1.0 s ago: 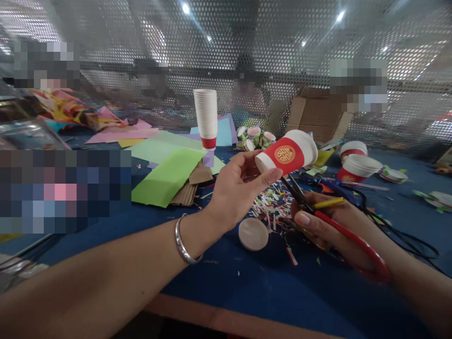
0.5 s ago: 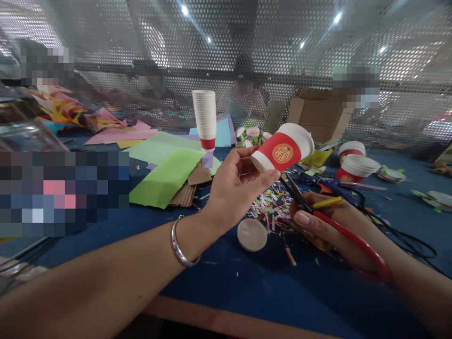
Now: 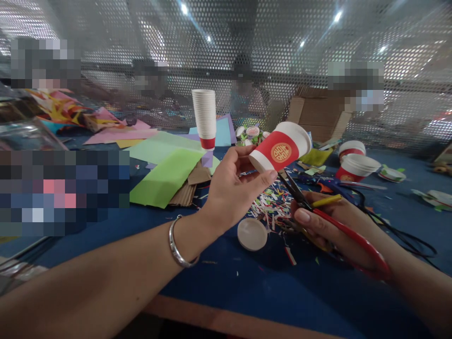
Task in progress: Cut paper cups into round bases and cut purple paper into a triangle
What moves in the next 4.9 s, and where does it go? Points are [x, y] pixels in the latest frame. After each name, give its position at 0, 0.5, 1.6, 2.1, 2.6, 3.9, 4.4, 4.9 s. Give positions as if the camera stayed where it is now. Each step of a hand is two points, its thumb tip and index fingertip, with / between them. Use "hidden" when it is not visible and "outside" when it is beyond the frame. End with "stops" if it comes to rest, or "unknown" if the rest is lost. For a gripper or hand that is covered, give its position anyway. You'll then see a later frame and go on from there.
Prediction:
red and white paper cup: [281, 150] [283, 156] [287, 153] [303, 165] hidden [304, 170] [303, 167] [307, 174]
left hand: [281, 172]/[260, 152] [282, 176]/[266, 156] [288, 176]/[263, 156] [301, 190]/[279, 168] unknown
right hand: [288, 210]/[293, 215] [289, 211]/[297, 219] [290, 208]/[304, 222] unknown

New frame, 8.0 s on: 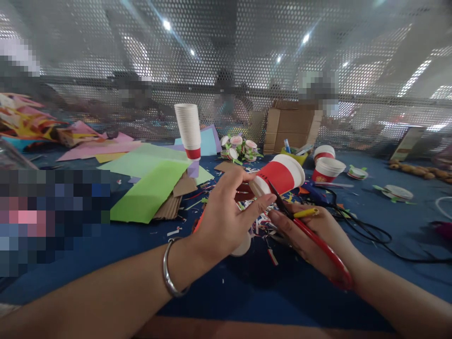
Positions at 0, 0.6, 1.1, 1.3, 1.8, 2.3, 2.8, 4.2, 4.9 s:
red and white paper cup: [280, 176] [280, 176] [284, 177] [280, 177] [279, 179] [276, 177] [279, 180] [274, 168] [274, 168]
red and yellow scissors: [292, 218] [294, 216] [297, 217] [294, 216] [294, 219] [293, 219] [293, 220] [309, 202] [310, 199]
left hand: [274, 199]/[260, 185] [274, 198]/[263, 185] [274, 197]/[263, 176] [270, 185]/[256, 180] [274, 200]/[259, 190] [270, 201]/[259, 190] [269, 205]/[264, 193] [261, 185]/[254, 173] [275, 204]/[252, 167]
right hand: [266, 216]/[277, 228] [266, 215]/[289, 234] [267, 216]/[298, 232] [265, 218]/[293, 231] [266, 215]/[285, 235] [266, 216]/[280, 233] [266, 219]/[279, 234] [279, 199]/[295, 220] [287, 211]/[288, 207]

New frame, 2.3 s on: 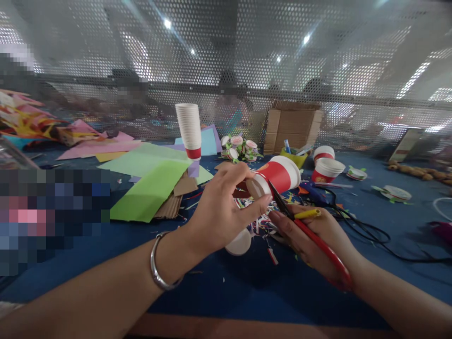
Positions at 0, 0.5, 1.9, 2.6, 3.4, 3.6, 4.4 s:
round white cup base: hidden hidden [255, 184] [264, 182] [271, 192] stops
red and yellow scissors: [293, 218] [293, 220] [309, 202] [310, 198] [298, 209] stops
left hand: [271, 200]/[260, 189] [269, 204]/[264, 193] [261, 184]/[254, 173] [275, 204]/[253, 166] [286, 214]/[256, 178] [285, 213]/[256, 179] [280, 201]/[257, 184]
right hand: [266, 215]/[280, 231] [266, 218]/[279, 233] [279, 199]/[295, 219] [287, 210]/[288, 206] [283, 206]/[289, 210] [286, 206]/[292, 214] [286, 207]/[294, 214]

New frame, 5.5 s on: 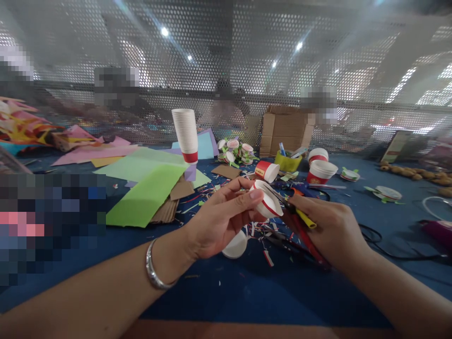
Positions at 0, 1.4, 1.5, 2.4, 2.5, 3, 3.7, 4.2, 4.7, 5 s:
round white cup base: [267, 200] [267, 205] [267, 203] [266, 201] [266, 201] [268, 207] [268, 211] [269, 209] [268, 203] [270, 207]
left hand: [262, 191]/[257, 192] [262, 187]/[273, 201] [260, 185]/[269, 195] [277, 216]/[261, 199] [275, 214]/[261, 199] [273, 218]/[268, 204] [269, 217]/[272, 211] [269, 207]/[273, 210] [276, 212]/[259, 197] [275, 218]/[262, 201]
right hand: [284, 208]/[287, 211] [294, 211]/[289, 214] [292, 211]/[290, 215] [292, 209]/[290, 217] [290, 209]/[289, 217] [298, 211]/[290, 218] [302, 216]/[289, 220] [296, 216]/[293, 224] [291, 212]/[295, 221] [296, 213]/[291, 218]

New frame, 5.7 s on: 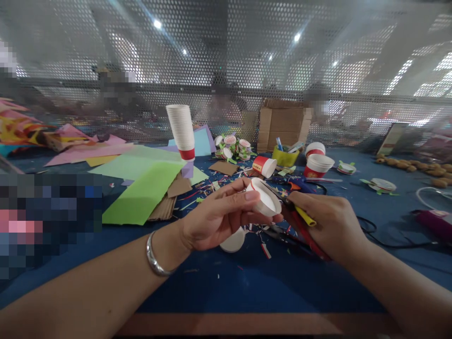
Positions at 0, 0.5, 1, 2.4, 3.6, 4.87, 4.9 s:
round white cup base: [264, 198] [267, 201] [264, 194] [266, 201] [265, 204] stops
left hand: [259, 193]/[265, 197] [262, 192]/[263, 196] [250, 180]/[274, 193] [274, 214]/[268, 195] [265, 207]/[272, 200] [262, 199]/[276, 214] [261, 199]/[276, 214]
right hand: [289, 206]/[287, 212] [291, 205]/[282, 206] [288, 203]/[283, 205] [298, 206]/[286, 207] [298, 208]/[288, 211] [292, 208]/[287, 212] [292, 208]/[286, 212]

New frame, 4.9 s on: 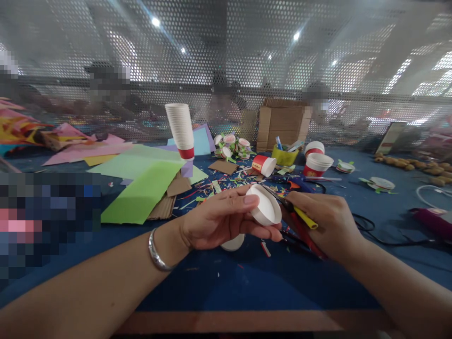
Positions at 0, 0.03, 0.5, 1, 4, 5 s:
round white cup base: [264, 205] [264, 205] [264, 206] [243, 181] [244, 206] [246, 209]
red and yellow scissors: [294, 212] [294, 212] [292, 212] [292, 198] hidden [274, 216]
left hand: [261, 197]/[275, 211] [261, 197]/[275, 212] [261, 198]/[277, 214] [241, 187]/[254, 178] [251, 206]/[252, 192] [249, 197]/[249, 182]
right hand: [292, 206]/[286, 210] [291, 206]/[286, 210] [290, 207]/[285, 212] [279, 195]/[289, 201] [253, 222]/[255, 221] [244, 223]/[244, 196]

